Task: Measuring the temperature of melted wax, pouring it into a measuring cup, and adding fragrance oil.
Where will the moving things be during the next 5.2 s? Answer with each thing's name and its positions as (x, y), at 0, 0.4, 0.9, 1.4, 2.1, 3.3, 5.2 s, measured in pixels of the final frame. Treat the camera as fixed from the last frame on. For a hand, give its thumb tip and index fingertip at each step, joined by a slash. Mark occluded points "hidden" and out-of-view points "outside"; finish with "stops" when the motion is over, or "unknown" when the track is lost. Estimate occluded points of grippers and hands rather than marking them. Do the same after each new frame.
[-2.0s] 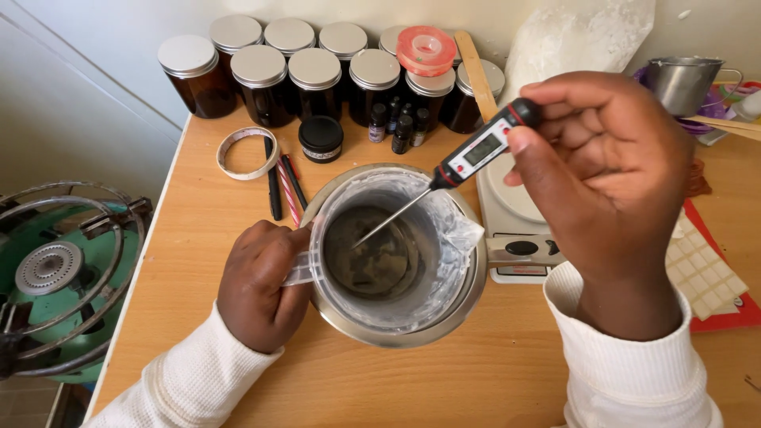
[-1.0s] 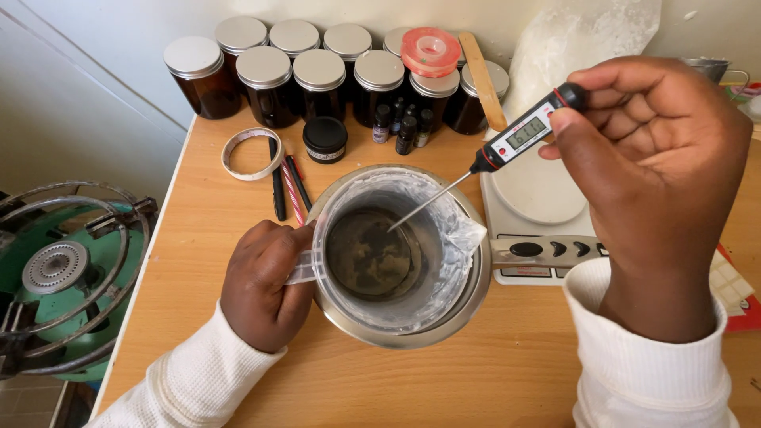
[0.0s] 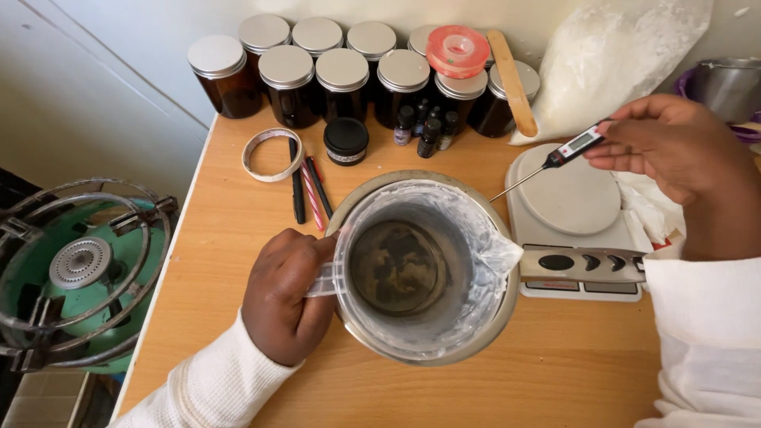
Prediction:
digital probe thermometer: (559, 157) (490, 182) (449, 151) stops
clear plastic measuring jug: (421, 267) (421, 270) (421, 261) (429, 240) (437, 212) (440, 206) (642, 90)
white paper napkin: (644, 220) (644, 220) (644, 220) (650, 245) (579, 186) (562, 213) (562, 213)
left hand: (327, 273)/(350, 237) (327, 270)/(353, 241) (319, 247)/(342, 216) (318, 221)/(346, 191) (320, 194)/(349, 168) (334, 209)/(360, 177) (348, 303)/(353, 252)
right hand: (603, 128)/(613, 125) (552, 157)/(535, 159) (626, 151)/(598, 142) (655, 233)/(671, 248) (626, 188)/(623, 185) (653, 110)/(601, 64) (713, 162)/(689, 156)

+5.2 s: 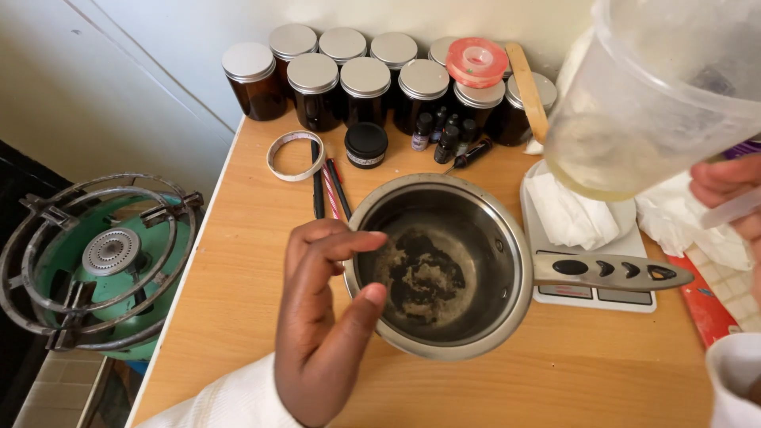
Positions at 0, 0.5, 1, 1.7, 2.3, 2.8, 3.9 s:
clear plastic measuring jug: (660, 101) (619, 151) stops
steel saucepan: (439, 266) (439, 266) (439, 266) (380, 251) (129, 201) (31, 193) (22, 213)
left hand: (374, 289)/(380, 242) (330, 272)/(330, 241) (334, 291)/(328, 252) outside (348, 260)/(340, 225) (186, 188)/(203, 191) (152, 201)/(159, 205)
right hand: (730, 174)/(706, 168) (695, 213)/(687, 199) (608, 302)/(603, 243) (546, 304)/(552, 274) (376, 232)/(375, 216) (220, 210)/(217, 196) (177, 227)/(176, 216)

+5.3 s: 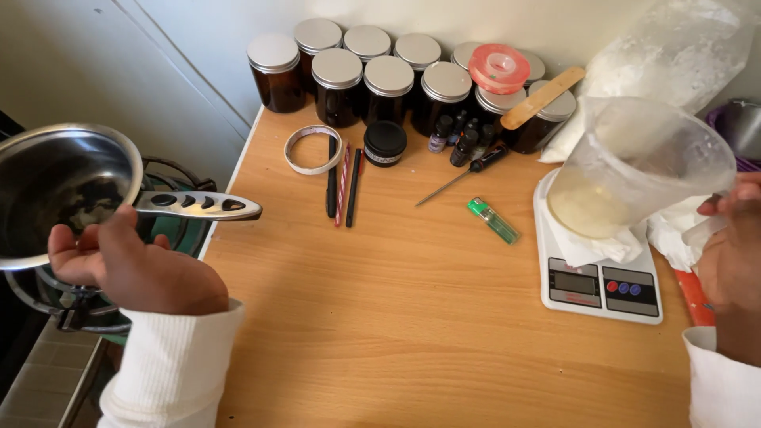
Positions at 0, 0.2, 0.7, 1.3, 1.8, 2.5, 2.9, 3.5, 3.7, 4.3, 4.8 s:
clear plastic measuring jug: (636, 166) (626, 146) (449, 215) (477, 188) (477, 194) (477, 208) stops
white paper napkin: (594, 244) (564, 219) (421, 303) (446, 261) (398, 272) (366, 266) (404, 289) (422, 334) (416, 312) (411, 328) (416, 319)
left hand: (122, 221)/(70, 228) (192, 219)/(123, 211) (354, 238)/(394, 227) (426, 307)/(416, 263) (402, 279)/(402, 289) (376, 288)/(377, 278) (410, 333)/(419, 319) (410, 333)/(417, 285) (409, 312)/(400, 296) (399, 322)/(409, 302) (420, 371)/(418, 287)
right hand: (740, 194)/(739, 198) (734, 192)/(727, 186) (579, 232)/(557, 210) (582, 231)/(574, 209) (595, 227)/(585, 209) (558, 237)/(560, 220) (439, 322)/(433, 281) (435, 314)/(432, 310) (434, 320)/(425, 298) (436, 315)/(414, 324) (429, 319)/(433, 316)

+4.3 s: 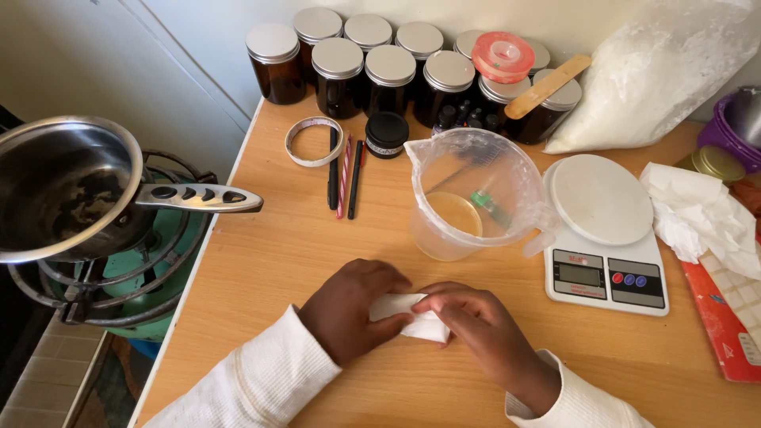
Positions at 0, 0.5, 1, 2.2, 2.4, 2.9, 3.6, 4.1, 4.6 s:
white paper napkin: (411, 316) (417, 308) (427, 301) (430, 304) (427, 307) stops
fragrance oil bottle with green label: hidden hidden hidden (472, 128) (472, 128) (472, 128) (474, 135) (532, 120) (521, 161)
small black bottle cap: hidden hidden hidden (476, 119) (476, 119) (476, 119) (480, 127) (557, 102) (547, 130)
left hand: (400, 311)/(409, 290) (420, 359)/(418, 275) (454, 384)/(424, 276) (450, 385)/(452, 298) (433, 346)/(451, 298) (429, 318)/(432, 293) (398, 251)/(382, 183) (405, 260)/(390, 193) (493, 183)/(465, 86)
right hand: (436, 303)/(414, 313) (430, 307)/(433, 304) (431, 304)/(427, 275) (534, 181)/(512, 167) (529, 154)/(517, 143) (484, 139)/(482, 130) (470, 138)/(476, 138) (561, 100)/(570, 96) (544, 136)/(554, 117)

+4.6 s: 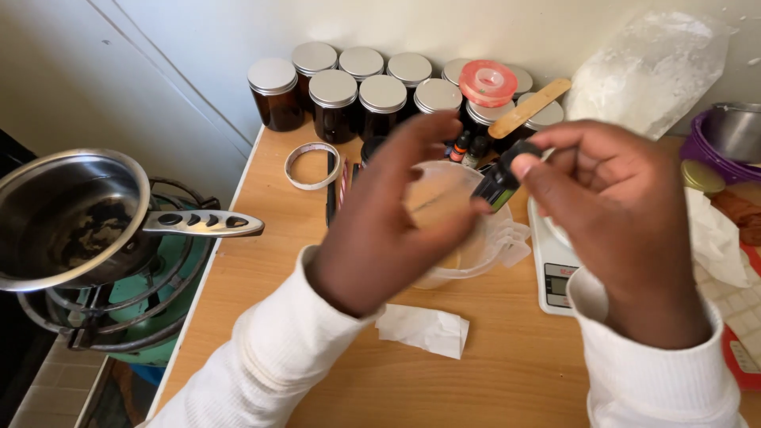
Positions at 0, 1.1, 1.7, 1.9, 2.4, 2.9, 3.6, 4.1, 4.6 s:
fragrance oil bottle with green label: (498, 188) (470, 216) (457, 215) (449, 216) (450, 217) (447, 214) (438, 205) (426, 196) (422, 193)
small black bottle cap: (521, 158) (493, 204) (482, 206) (484, 201) (488, 208) (480, 205) (505, 178) stops
left hand: (474, 208)/(444, 122) (495, 232)/(481, 193) (486, 229)/(465, 227) (475, 229)/(457, 228) (471, 236)/(454, 228) (467, 229)/(454, 218) (458, 215)/(443, 206) (440, 209)/(430, 185) (433, 203)/(408, 204)
right hand: (520, 163)/(528, 145) (500, 169)/(538, 223) (489, 190)/(499, 214) (494, 206)/(479, 192) (504, 191)/(492, 201) (495, 199)/(492, 188) (508, 196)/(509, 165) stops

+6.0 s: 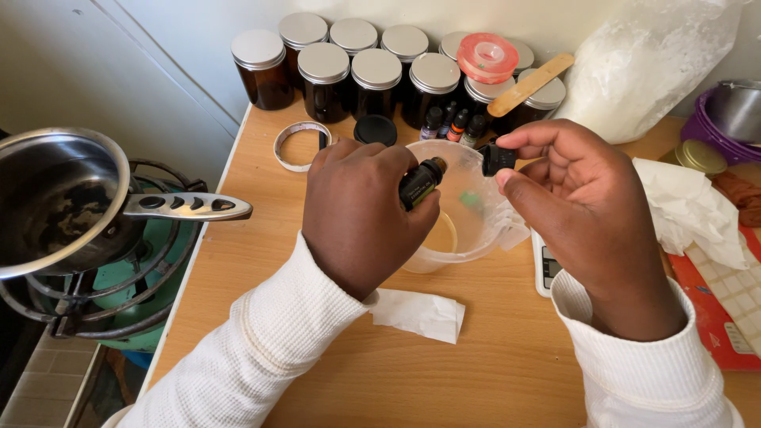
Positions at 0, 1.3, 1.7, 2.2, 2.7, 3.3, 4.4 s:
right hand: (501, 176)/(500, 145) (500, 178)/(498, 148) (499, 178)/(497, 149) (497, 178)/(496, 151) (497, 178)/(495, 151) (489, 184)/(485, 154) (526, 192)/(502, 200)

